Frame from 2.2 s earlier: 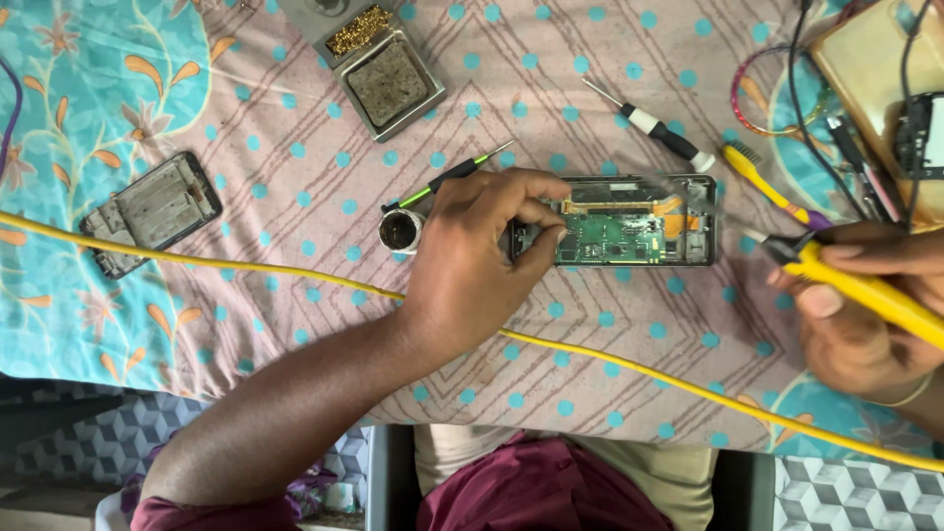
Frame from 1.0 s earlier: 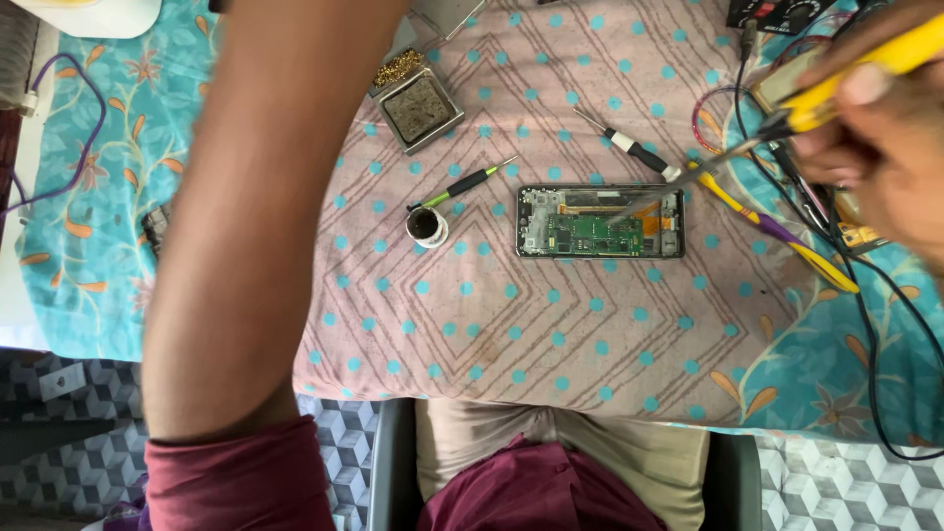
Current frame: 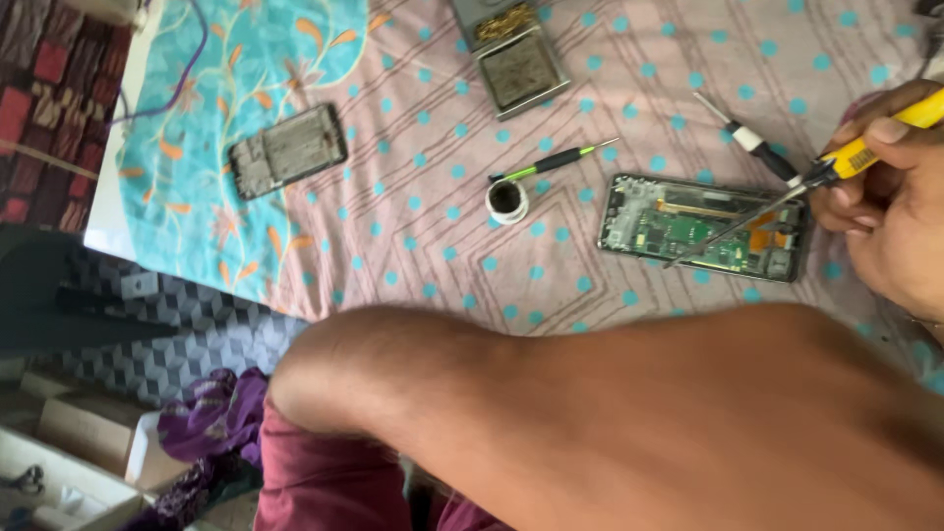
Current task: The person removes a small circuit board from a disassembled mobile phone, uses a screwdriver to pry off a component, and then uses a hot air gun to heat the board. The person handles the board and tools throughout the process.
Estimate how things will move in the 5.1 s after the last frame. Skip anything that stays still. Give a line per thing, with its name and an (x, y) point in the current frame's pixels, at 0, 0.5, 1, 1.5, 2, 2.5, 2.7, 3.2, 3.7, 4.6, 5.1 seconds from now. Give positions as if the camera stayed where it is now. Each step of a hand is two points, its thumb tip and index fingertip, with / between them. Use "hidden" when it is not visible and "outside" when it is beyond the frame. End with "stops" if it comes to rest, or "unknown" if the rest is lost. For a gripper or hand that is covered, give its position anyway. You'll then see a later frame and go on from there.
yellow soldering iron: (848, 159) (857, 173) (876, 195) (851, 196) (869, 195) (858, 209) (887, 198) (850, 214) (848, 215) (843, 218) (838, 221)
left hand: (726, 432)/(740, 429) (803, 503)/(827, 496) (788, 514)/(820, 499) (814, 493)/(842, 482) (676, 255)/(670, 233) (650, 291)/(659, 242) (655, 291)/(659, 243) (654, 256)/(646, 253) (647, 260)/(640, 257) stops
right hand: (887, 139)/(857, 151) (898, 151)/(865, 157) (914, 165)/(878, 173) (889, 172)/(868, 194) (914, 179)/(876, 189) (905, 190)/(861, 212) (935, 186)/(881, 208) (893, 195)/(875, 212) (886, 197)/(867, 205) (874, 200)/(861, 207) (871, 203)/(861, 214)

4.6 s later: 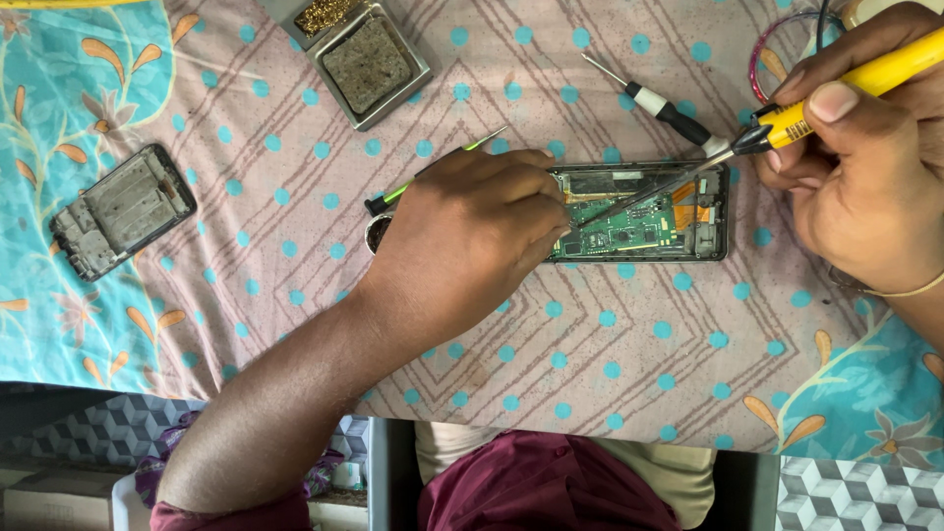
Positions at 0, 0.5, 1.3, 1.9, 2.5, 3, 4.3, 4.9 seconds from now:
left hand: (558, 229)/(543, 230) (557, 229)/(542, 230) (558, 229)/(540, 232) (555, 231)/(540, 232) (555, 227)/(539, 229) (549, 225)/(534, 226) (445, 141)/(439, 127) (419, 119)/(431, 111)
right hand: (823, 94)/(808, 104) (821, 97)/(811, 111) (811, 95)/(803, 104) (813, 102)/(801, 112) (816, 103)/(795, 116) (816, 96)/(796, 112) (805, 95)/(786, 107) (802, 89)/(789, 106)

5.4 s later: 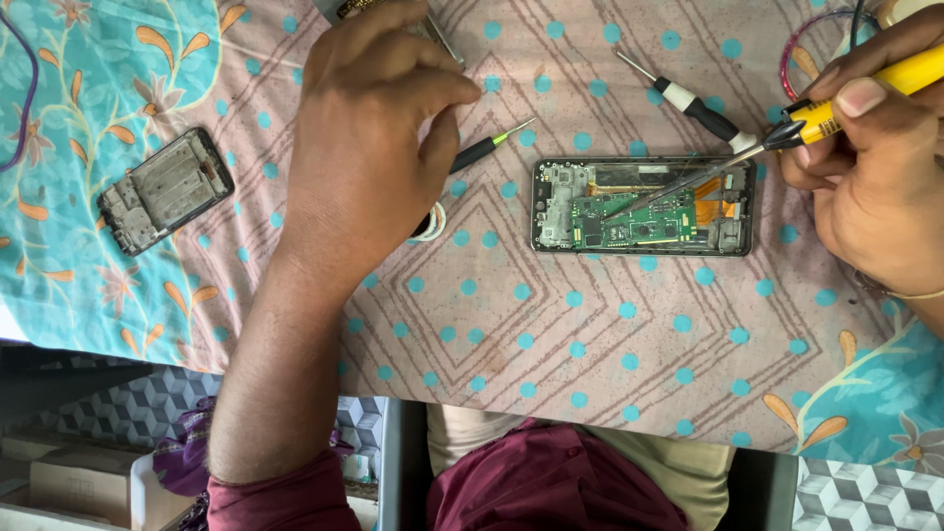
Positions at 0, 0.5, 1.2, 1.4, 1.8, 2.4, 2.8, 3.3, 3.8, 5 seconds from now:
yellow soldering iron: (816, 122) (811, 123) (847, 87) (768, 78) (648, 37) (647, 34) (646, 32) (732, 62) (676, 38) hidden
green circuit board: (636, 220) (636, 220) (636, 220) (636, 220) (636, 220) (643, 225) (643, 229) (644, 223) (648, 225) (660, 224)
left hand: (461, 115)/(462, 107) (481, 127)/(476, 84) outside outside (641, 230)/(694, 205) (590, 194)/(603, 185) (592, 217)/(588, 211) (586, 222)/(586, 216) (601, 227)/(610, 223) (646, 222)/(654, 190)
right hand: (844, 88)/(831, 101) (846, 84)/(832, 112) (832, 125)/(829, 126) (878, 101)/(864, 135) outside/(908, 129) outside/(917, 132) outside/(906, 127) outside/(909, 135) outside/(940, 128) outside

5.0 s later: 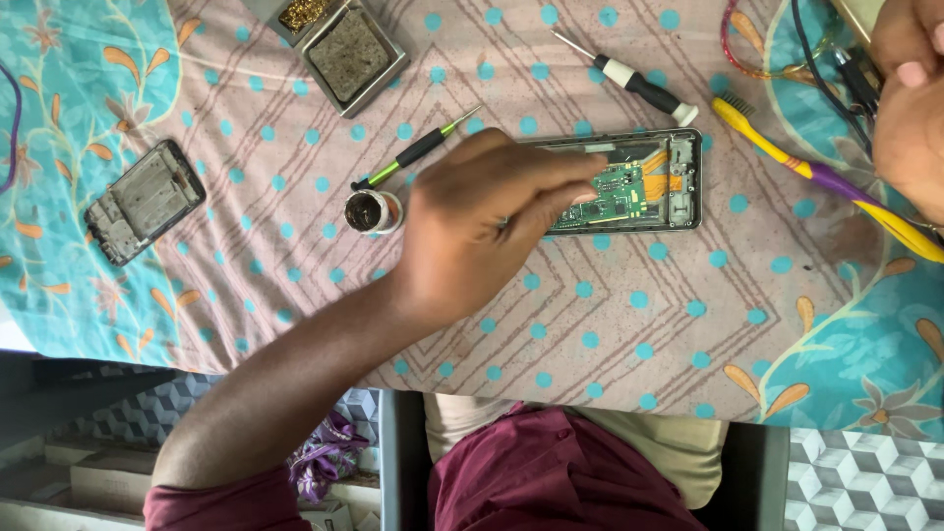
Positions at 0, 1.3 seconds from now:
green circuit board: (605, 195) (585, 196)
left hand: (590, 193)/(589, 161) (630, 264)/(560, 269)
right hand: outside/(934, 68) (917, 55)/(877, 78)

